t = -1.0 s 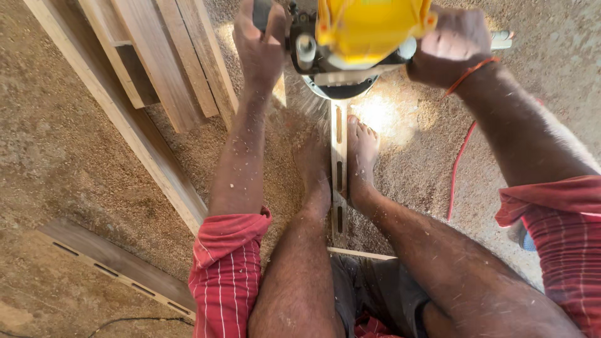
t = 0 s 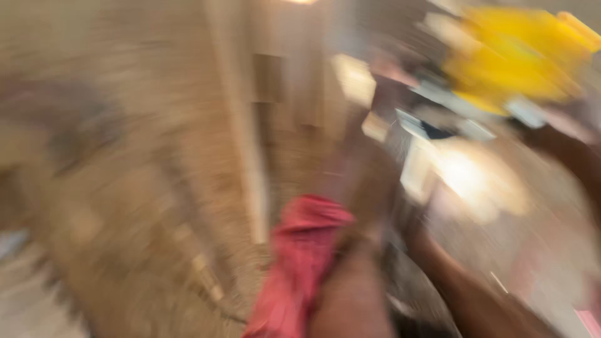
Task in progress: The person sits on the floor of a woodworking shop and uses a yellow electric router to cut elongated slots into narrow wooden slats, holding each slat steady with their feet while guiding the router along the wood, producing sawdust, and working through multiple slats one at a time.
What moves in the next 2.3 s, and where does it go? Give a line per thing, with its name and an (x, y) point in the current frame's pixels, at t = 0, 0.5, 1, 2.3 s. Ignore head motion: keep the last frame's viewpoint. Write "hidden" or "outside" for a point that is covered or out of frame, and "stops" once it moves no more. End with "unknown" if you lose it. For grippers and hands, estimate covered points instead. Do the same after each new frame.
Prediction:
yellow electric router: (493, 73) (496, 62) (499, 51) (476, 85)

